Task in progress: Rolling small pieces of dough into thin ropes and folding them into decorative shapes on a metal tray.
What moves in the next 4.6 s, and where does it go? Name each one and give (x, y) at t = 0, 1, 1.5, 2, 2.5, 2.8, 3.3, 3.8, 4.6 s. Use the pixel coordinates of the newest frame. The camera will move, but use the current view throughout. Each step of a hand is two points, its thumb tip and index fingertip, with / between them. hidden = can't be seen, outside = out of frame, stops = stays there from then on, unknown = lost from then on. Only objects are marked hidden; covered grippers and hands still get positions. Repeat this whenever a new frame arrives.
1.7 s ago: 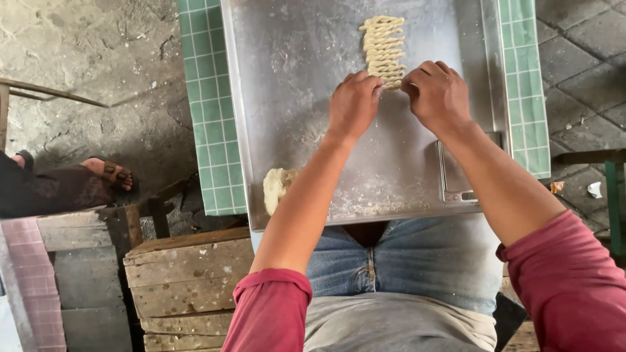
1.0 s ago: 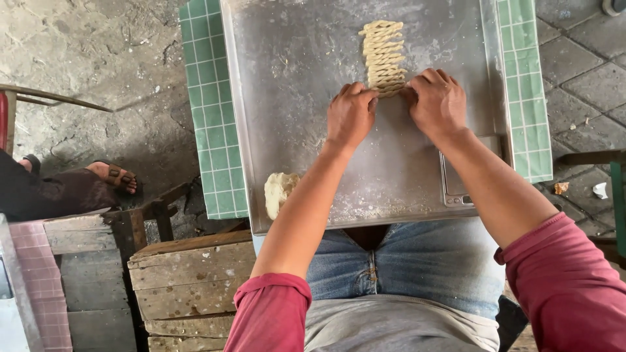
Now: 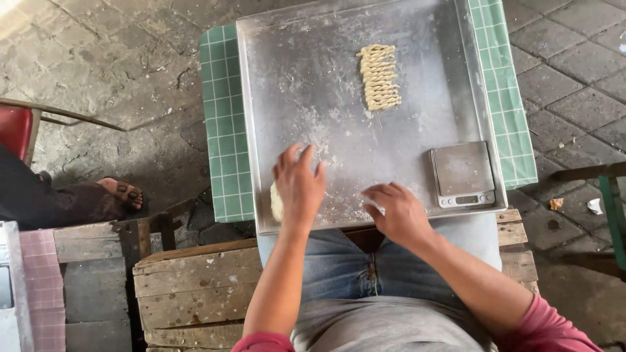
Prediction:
large dough lump: (278, 201) (292, 190) (289, 197) (291, 201) (289, 216) (277, 231) stops
small dough piece: hidden hidden hidden (305, 185) (348, 196) (373, 193) (363, 198) (362, 192) (372, 187)
left hand: (322, 165)/(312, 148) (304, 193)/(291, 186) (297, 191)/(292, 187) (302, 194)/(295, 191) (327, 199)/(285, 155) (300, 186)/(278, 162) (360, 200)/(362, 194) (354, 200)/(357, 186) (352, 194)/(351, 188)
right hand: (364, 205)/(362, 197) (360, 214)/(360, 212) (301, 191)/(296, 186) (309, 188)/(310, 190) (351, 195)/(352, 193) (375, 193)/(379, 190) (363, 193)/(369, 191) (364, 194)/(368, 186) (364, 198)/(369, 180)

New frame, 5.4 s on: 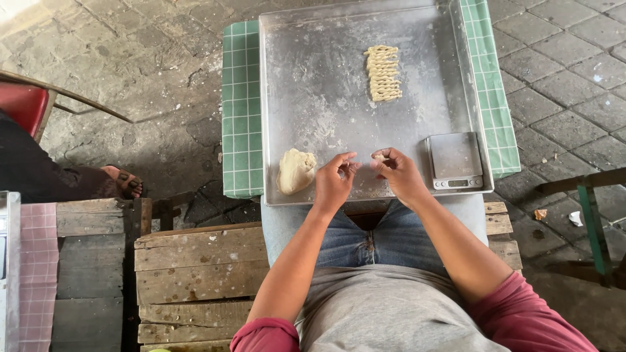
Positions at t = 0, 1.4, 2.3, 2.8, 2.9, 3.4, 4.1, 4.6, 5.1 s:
small dough piece: (379, 157) (367, 167) (369, 168) (390, 164) (402, 160) (465, 161) (468, 155) (454, 159) (454, 159)
left hand: (357, 163)/(355, 153) (364, 169)/(361, 155) (365, 171)/(365, 167) (358, 164)/(359, 159) stops
right hand: (371, 162)/(373, 160) (369, 166)/(368, 165) (366, 169)/(366, 164) (394, 164)/(390, 161) (410, 162)/(403, 157) (453, 162)/(457, 158) (457, 157)/(462, 154) (475, 150)/(468, 146) (472, 150)/(470, 146)

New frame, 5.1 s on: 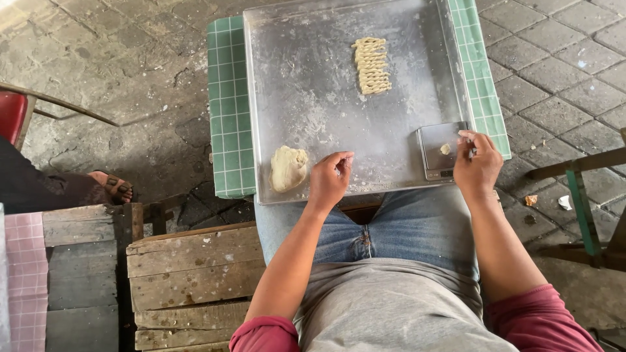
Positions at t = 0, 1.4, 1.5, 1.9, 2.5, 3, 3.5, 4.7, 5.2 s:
small dough piece: (445, 149) (360, 157) (362, 157) (364, 158) stops
left hand: (349, 160)/(353, 154) (362, 160)/(359, 152) (362, 159)/(361, 150) (365, 165)/(363, 145) (364, 163)/(364, 151) (363, 163)/(366, 154) (364, 160)/(364, 152) (301, 167)/(301, 165) (299, 161)/(299, 161)
right hand: (463, 139)/(461, 136) (378, 151)/(370, 144) (369, 157)/(365, 150) (372, 154)/(368, 152) (371, 157)/(364, 154) (367, 160)/(366, 152) (379, 150)/(367, 147) (369, 161)/(370, 150) (369, 161)/(369, 149)

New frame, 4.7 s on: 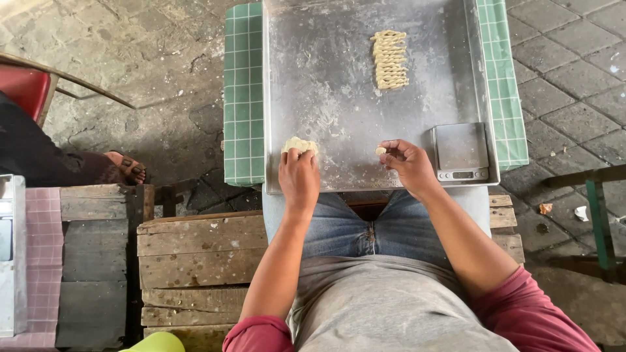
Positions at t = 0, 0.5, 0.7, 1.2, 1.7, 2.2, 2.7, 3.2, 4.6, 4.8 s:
small dough piece: (380, 151) (380, 151) (375, 153) (375, 160) (372, 157) (376, 161) (374, 163) (371, 162) hidden hidden
left hand: (312, 160)/(311, 158) (310, 153)/(310, 153) (356, 157)/(356, 159) (372, 168)/(372, 151) (372, 164)/(374, 158) (376, 166)/(378, 155) (376, 165)/(375, 154) (377, 165)/(376, 163) (298, 91)/(290, 76) (273, 75)/(255, 63)
right hand: (381, 158)/(382, 147) (381, 158)/(381, 146) (377, 160)/(376, 149) (379, 158)/(376, 155) (376, 158)/(371, 145) (376, 158)/(367, 167) (373, 159)/(372, 170) (369, 156)/(360, 172) (370, 132)/(367, 130) (357, 142)/(353, 120)

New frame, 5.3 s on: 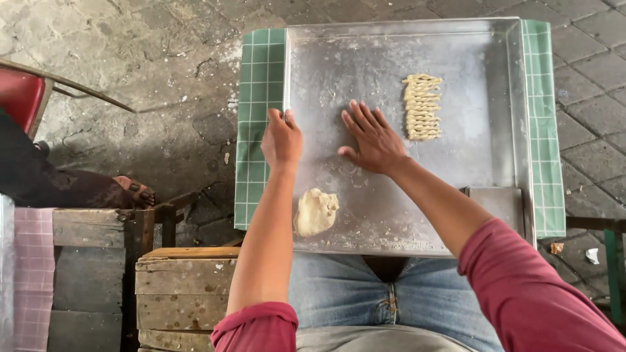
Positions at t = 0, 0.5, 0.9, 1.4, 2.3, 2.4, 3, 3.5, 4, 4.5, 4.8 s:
right hand: (336, 154)/(343, 113) (357, 209)/(360, 161) (341, 185)/(347, 135) (336, 161)/(341, 115) (353, 204)/(361, 160) (353, 201)/(359, 159) (349, 190)/(350, 156) (344, 182)/(340, 152) (340, 112)/(332, 87) (342, 181)/(348, 148) (331, 151)/(339, 114)

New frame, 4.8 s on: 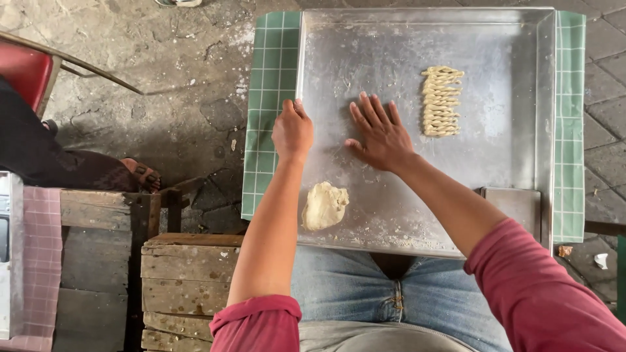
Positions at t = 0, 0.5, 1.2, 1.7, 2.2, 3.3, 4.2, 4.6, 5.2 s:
small dough piece: hidden hidden hidden hidden (387, 154) (396, 171) (393, 184) (386, 186) (391, 192)
left hand: (298, 103)/(298, 114) (299, 105)/(299, 116) (388, 172)/(379, 146) (381, 177)/(380, 148) (371, 170)/(373, 153) (380, 191)/(383, 168) (387, 217)/(383, 187) (381, 215)/(380, 187) (387, 222)/(380, 193)
right hand: (343, 146)/(352, 106) (347, 171)/(354, 129) (388, 174)/(386, 142) (390, 173)/(388, 145) (403, 170)/(400, 146) (407, 185)/(405, 160) (404, 212)/(405, 184) (390, 212)/(387, 185) (395, 223)/(399, 193)

